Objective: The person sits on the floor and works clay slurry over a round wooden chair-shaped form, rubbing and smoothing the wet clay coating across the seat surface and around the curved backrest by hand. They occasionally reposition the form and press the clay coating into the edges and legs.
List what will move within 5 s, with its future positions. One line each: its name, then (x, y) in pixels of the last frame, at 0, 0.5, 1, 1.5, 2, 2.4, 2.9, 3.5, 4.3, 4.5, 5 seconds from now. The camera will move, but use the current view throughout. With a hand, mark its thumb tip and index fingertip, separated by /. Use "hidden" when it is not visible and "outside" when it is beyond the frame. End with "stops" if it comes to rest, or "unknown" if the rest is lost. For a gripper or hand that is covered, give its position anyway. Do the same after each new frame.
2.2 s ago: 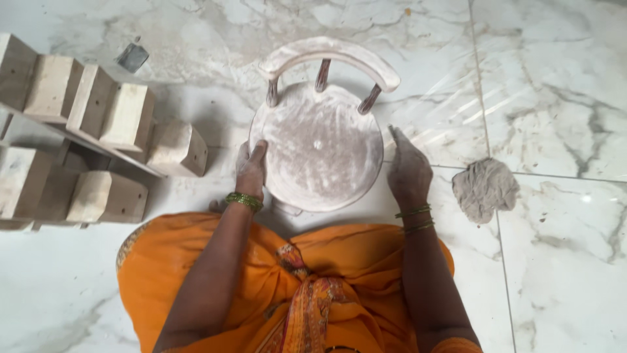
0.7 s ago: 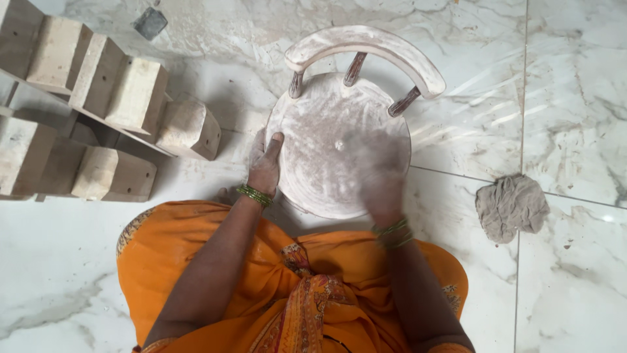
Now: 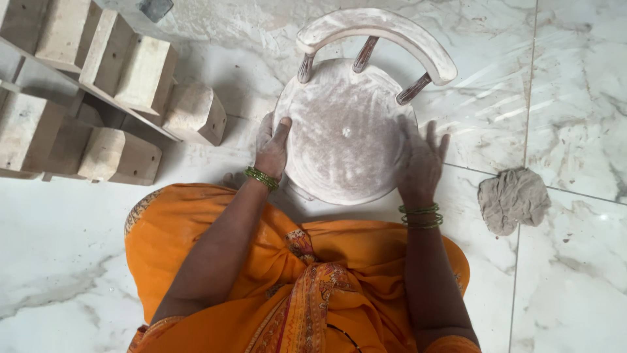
small round wooden chair with curved backrest: (351, 118) (355, 115) (357, 115) (360, 112) (355, 110) (345, 115) (363, 99) (363, 108) (346, 121) (349, 115) (363, 109)
small grey piece of sandpaper: (401, 124) (405, 145) (392, 162) (376, 122) (369, 87) (348, 76) (311, 111) (294, 141) (333, 124) (332, 121) (296, 82)
left hand: (287, 119)/(290, 111) (293, 115)/(292, 108) (296, 113)/(290, 107) (299, 116)/(294, 111) (300, 115)/(296, 111) (301, 116)/(297, 109) (298, 114)/(298, 110) (287, 107)/(300, 103) (274, 125)/(278, 111) (261, 125)/(269, 115) (317, 158)/(273, 127)
right hand: (404, 137)/(401, 121) (403, 158)/(396, 136) (397, 182)/(385, 154) (383, 137)/(374, 115) (377, 98)/(367, 78) (356, 85)/(354, 70) (326, 123)/(315, 105) (310, 150)/(301, 137) (340, 134)/(345, 129) (340, 135)/(352, 139) (309, 90)/(306, 79)

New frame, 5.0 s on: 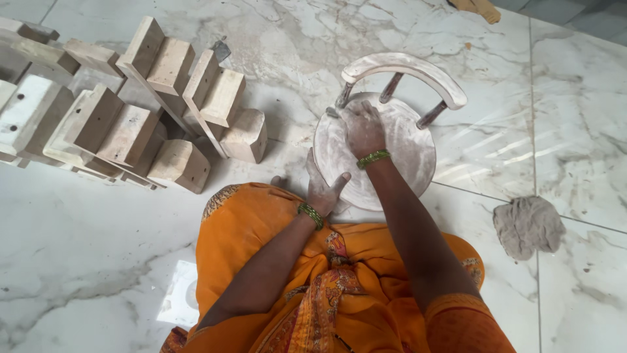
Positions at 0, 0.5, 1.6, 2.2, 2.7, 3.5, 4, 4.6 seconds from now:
small round wooden chair with curved backrest: (390, 135) (384, 141) (396, 138) (380, 143) stops
small grey piece of sandpaper: (333, 113) (324, 149) (340, 112) (409, 129) (385, 146) (420, 160) (408, 143) (405, 131)
left hand: (349, 176)/(311, 149) (306, 164)/(311, 147) (305, 158)/(326, 154) (311, 159)/(324, 156) (308, 160)/(323, 159) (308, 161)/(321, 159) (308, 161)/(321, 160) (311, 170)/(314, 160)
right hand: (344, 119)/(341, 111) (342, 158)/(332, 148) (349, 121)/(344, 108) (409, 136)/(400, 127) (388, 150)/(383, 148) (418, 156)/(425, 163) (409, 148)/(409, 154) (408, 135)/(406, 125)

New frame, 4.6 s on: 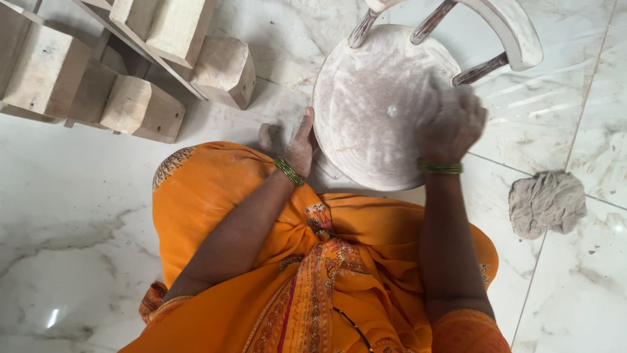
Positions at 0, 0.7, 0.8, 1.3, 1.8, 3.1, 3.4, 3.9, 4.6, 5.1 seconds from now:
small round wooden chair with curved backrest: (397, 97) (398, 97) (398, 95) (416, 90) (408, 75) (402, 87) (397, 94) stops
small grey piece of sandpaper: (432, 83) (446, 79) (426, 77) (343, 44) (364, 85) (392, 106) (329, 146) (397, 159) (352, 147) (379, 129)
left hand: (308, 120)/(313, 106) (306, 114)/(322, 106) (307, 113)/(323, 106) (311, 107)/(326, 100) (314, 108)/(332, 107) (317, 108)/(331, 101) (309, 109)/(324, 107) (307, 110)/(321, 105) (311, 109)/(322, 106) (316, 107)/(336, 102)
right hand: (436, 88)/(435, 75) (446, 91)/(447, 77) (423, 89)/(426, 76) (351, 55)/(345, 38) (382, 95)/(365, 82) (400, 114)/(395, 105) (349, 148)/(341, 139) (397, 155)/(403, 157) (363, 160)/(364, 146) (383, 139)/(382, 120)

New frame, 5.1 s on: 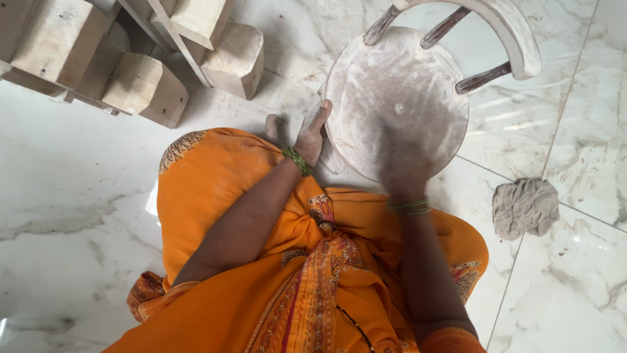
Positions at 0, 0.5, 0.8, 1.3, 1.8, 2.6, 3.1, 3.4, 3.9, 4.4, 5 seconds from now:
small round wooden chair with curved backrest: (404, 96) (407, 94) (409, 92) (409, 90) (420, 89) (408, 93) (405, 92) (406, 93) (406, 94) (407, 92) (414, 82)
small grey piece of sandpaper: (383, 127) (448, 97) (374, 99) (356, 97) (340, 87) (382, 114) (398, 137) (397, 139) (420, 160) (382, 126) (396, 76)
left hand: (325, 102)/(341, 99) (328, 103)/(344, 99) (330, 101)/(347, 107) (328, 100)/(347, 100) (310, 98)/(324, 93) (312, 98)/(330, 93) (327, 109)/(335, 106) (329, 111)/(338, 110) (331, 111)/(340, 114) (328, 106)/(333, 100) (304, 97)/(332, 88)
right hand: (386, 137)/(387, 118) (445, 105)/(444, 93) (380, 110)/(379, 94) (362, 103)/(355, 87) (353, 91)/(338, 90) (394, 120)/(383, 113) (404, 144)/(398, 126) (402, 150)/(403, 139) (420, 169)/(422, 154) (383, 144)/(386, 125) (397, 94)/(399, 78)

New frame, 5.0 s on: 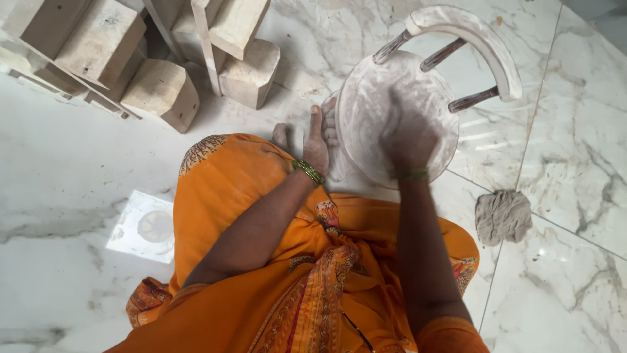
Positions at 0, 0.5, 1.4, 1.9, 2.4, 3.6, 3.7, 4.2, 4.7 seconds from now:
small round wooden chair with curved backrest: (411, 101) (426, 105) (406, 109) (404, 110) (395, 110) (398, 111) (398, 111) (405, 118) (405, 121)
small grey piece of sandpaper: (394, 95) (370, 68) (353, 137) (418, 134) (436, 124) (461, 143) (458, 142) (443, 140) (427, 139)
left hand: (312, 109)/(335, 102) (314, 106)/(338, 101) (305, 104)/(333, 98) (319, 118)/(318, 91) (349, 126)/(333, 87) (360, 171)/(392, 171) (334, 152)/(370, 153) (385, 130)/(386, 103) (391, 136)/(394, 102)
right hand: (396, 110)/(397, 96) (376, 83)/(370, 71) (367, 145)/(370, 144) (426, 143)/(423, 149) (437, 143)/(437, 127) (471, 139)/(460, 142) (460, 144)/(455, 143) (449, 152)/(457, 157) (438, 156)/(433, 148)

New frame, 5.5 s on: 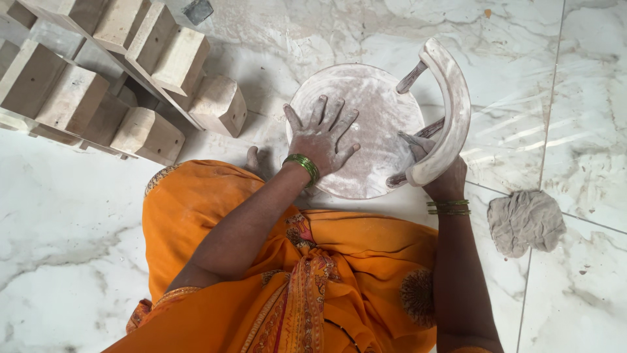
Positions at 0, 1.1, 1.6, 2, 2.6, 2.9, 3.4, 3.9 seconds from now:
small grey piece of sandpaper: (404, 138) (383, 159) (394, 160) (386, 166) (416, 143) (415, 143) (414, 142) hidden
right hand: (413, 150)/(415, 142) (395, 164)/(390, 159) (407, 170)/(398, 161) (408, 180)/(394, 169) (435, 165)/(420, 147) (416, 186)/(404, 171) (430, 166)/(418, 147) (444, 154)/(434, 155)

